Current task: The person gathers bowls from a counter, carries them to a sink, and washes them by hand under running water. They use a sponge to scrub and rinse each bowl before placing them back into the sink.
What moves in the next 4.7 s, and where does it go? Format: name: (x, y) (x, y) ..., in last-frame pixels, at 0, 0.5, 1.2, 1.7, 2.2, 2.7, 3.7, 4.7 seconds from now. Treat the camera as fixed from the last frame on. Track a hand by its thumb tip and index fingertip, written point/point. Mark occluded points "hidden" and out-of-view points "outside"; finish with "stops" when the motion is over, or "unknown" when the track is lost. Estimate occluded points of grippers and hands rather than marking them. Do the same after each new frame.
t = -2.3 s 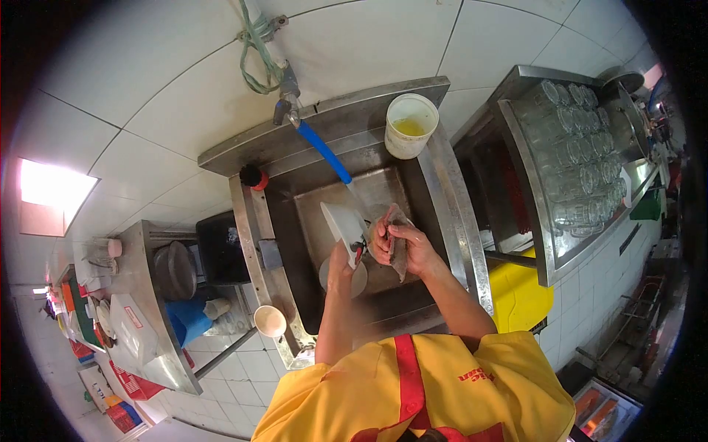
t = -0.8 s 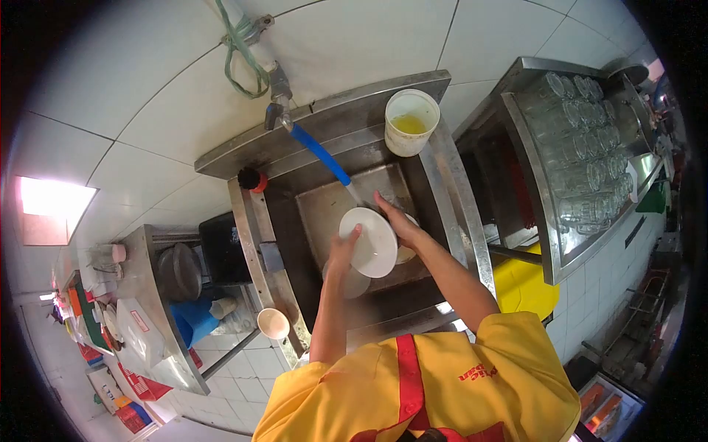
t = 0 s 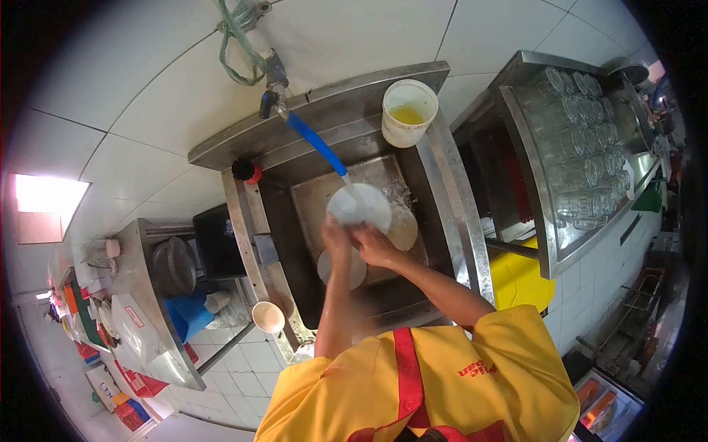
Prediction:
white bowl: (358, 212) (344, 278) (339, 267) stops
white bowl: (399, 230) (399, 230) (406, 228) (424, 244) (427, 283) (434, 325) (422, 318) (426, 328)
brown scouring sponge: (356, 233) (408, 231) (390, 115) (419, 84) hidden hidden hidden hidden
left hand: (330, 211)/(335, 208) (339, 256)/(330, 258) (379, 220)/(371, 212) (369, 219)/(367, 209) (358, 233)/(365, 229) (354, 252)/(365, 239) (347, 248)/(349, 238) (351, 249)/(352, 239)
right hand: (358, 230)/(353, 219) (412, 222)/(414, 221) (397, 122)/(397, 117) (434, 107)/(431, 99) (369, 251)/(368, 241) (376, 251)/(376, 245) (360, 243)/(359, 231) (374, 237)/(374, 222)

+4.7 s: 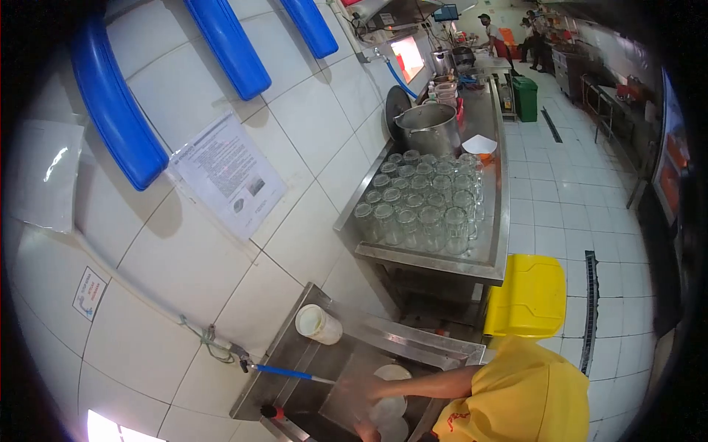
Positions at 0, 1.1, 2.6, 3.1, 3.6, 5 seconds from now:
white bowl: (384, 406) (377, 409) (367, 408) (355, 407) (353, 402) (353, 392)
left hand: (358, 411)/(358, 406) (358, 418)/(353, 408) (355, 406)/(353, 401) (340, 415)/(331, 409) (342, 413)/(335, 406) (334, 394)/(326, 386)
right hand: (346, 392)/(344, 386) (368, 401)/(365, 397) (357, 401)/(353, 392) (368, 404)/(368, 395) (357, 394)/(349, 386) (343, 381)/(346, 373)

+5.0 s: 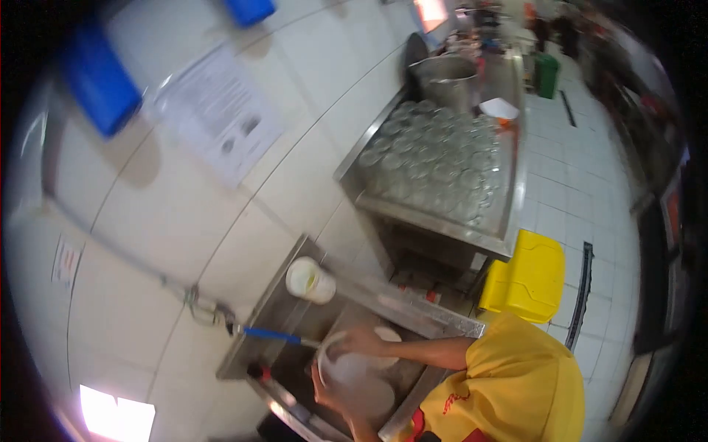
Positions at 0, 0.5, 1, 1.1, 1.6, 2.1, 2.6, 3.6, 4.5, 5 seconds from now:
white bowl: (344, 360) (321, 366) (350, 373) (347, 380) (380, 399) (374, 400) stops
white bowl: (383, 344) (383, 344) (383, 344) (383, 344) (383, 344) (386, 348) (378, 347) (362, 354) (376, 356) (367, 354)
brown scouring sponge: hidden (366, 353) (346, 355) (364, 366) (388, 351) hidden hidden hidden hidden (367, 361)
left hand: (326, 368)/(317, 359) (302, 380)/(303, 376) (327, 378)/(336, 373) (323, 384)/(329, 380) (357, 392)/(354, 396) (375, 358)/(369, 361) (364, 348)/(359, 347) (340, 358)/(350, 351) (351, 355)/(356, 350) (340, 360)/(346, 358)
right hand: (335, 349)/(338, 340) (356, 352)/(361, 348) (342, 352)/(337, 358) (353, 354)/(352, 361) (389, 351)/(391, 345) (388, 353)/(389, 347) (385, 351)/(385, 346) (368, 355)/(367, 354) (367, 351)/(367, 350) (362, 355)/(362, 355)

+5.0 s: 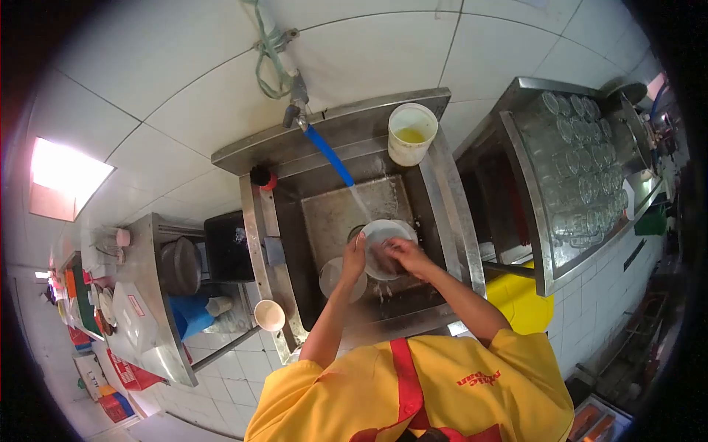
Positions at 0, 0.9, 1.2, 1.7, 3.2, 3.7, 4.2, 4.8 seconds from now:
white bowl: (387, 248) (390, 263) (383, 260) (383, 257) (370, 233) (360, 224) (378, 230) (375, 236)
brown scouring sponge: (385, 256) (377, 241) (380, 234) (394, 236) (371, 244) (362, 240) (384, 226) (381, 222)
left hand: (362, 233)/(365, 232) (369, 245)/(374, 236) (360, 246)/(366, 241) (364, 243)/(372, 236) (347, 242)/(352, 218) (342, 234)/(335, 215) (365, 223)/(366, 209) (364, 227)/(368, 215)
right hand: (387, 247)/(386, 246) (381, 237)/(379, 228) (388, 232)/(390, 222) (404, 235)/(400, 225) (373, 234)/(368, 240) (366, 227)/(367, 233) (380, 226)/(382, 219) (377, 227)/(386, 217)

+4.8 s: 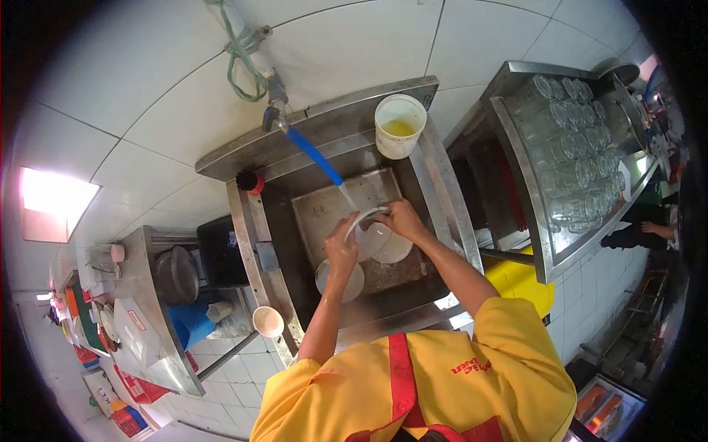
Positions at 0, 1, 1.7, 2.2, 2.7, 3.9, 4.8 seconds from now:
white bowl: (368, 233) (343, 242) (338, 280) stops
white bowl: (394, 246) (394, 246) (394, 246) (389, 230) (397, 238) (427, 339) (394, 349)
brown scouring sponge: (374, 219) (376, 251) (408, 245) (396, 122) hidden hidden hidden
left hand: (356, 226)/(359, 213) (340, 236)/(345, 234) (326, 265)/(326, 256) (377, 220)/(373, 220) (375, 229)/(374, 218) (363, 263)/(366, 255) (341, 258)/(354, 251)
right hand: (370, 224)/(378, 213) (380, 232)/(365, 241) (407, 245)/(411, 235) (405, 128)/(398, 123) (398, 111)/(399, 106) (367, 261)/(365, 254) (368, 273)/(367, 267)

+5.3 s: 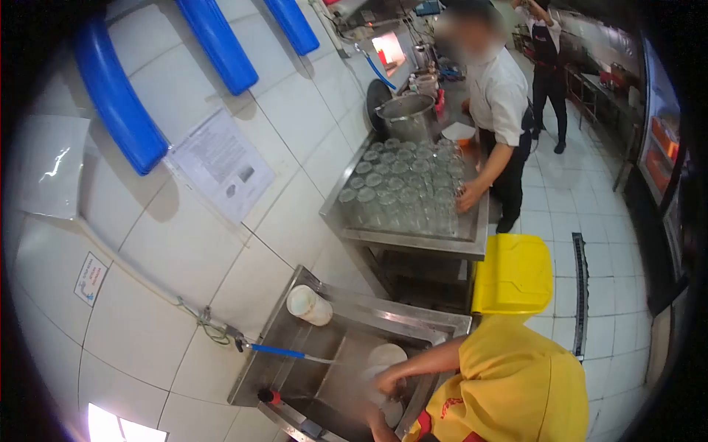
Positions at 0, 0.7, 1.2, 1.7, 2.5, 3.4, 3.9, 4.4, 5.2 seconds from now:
white bowl: (375, 390) (377, 385) (361, 383) (336, 390) (346, 410) (350, 377) (336, 375) (339, 389) (314, 391)
brown scouring sponge: hidden hidden (337, 370) (369, 371) (364, 374) (361, 370) (360, 368) (344, 366) (355, 378)
left hand: (353, 392)/(357, 387) (355, 391)/(355, 389) (357, 387)/(355, 383) (333, 393)/(324, 386) (350, 402)/(338, 390) (347, 390)/(333, 377) (342, 389)/(324, 377) (339, 383)/(332, 374) (321, 395)/(315, 391)
right hand: (389, 390)/(387, 390) (370, 386)/(365, 383) (336, 365)/(325, 364) (361, 375)/(365, 371) (362, 378)/(359, 374) (351, 373)/(360, 369) (351, 371)/(354, 368) (343, 371)/(342, 363) (344, 379)/(350, 378)

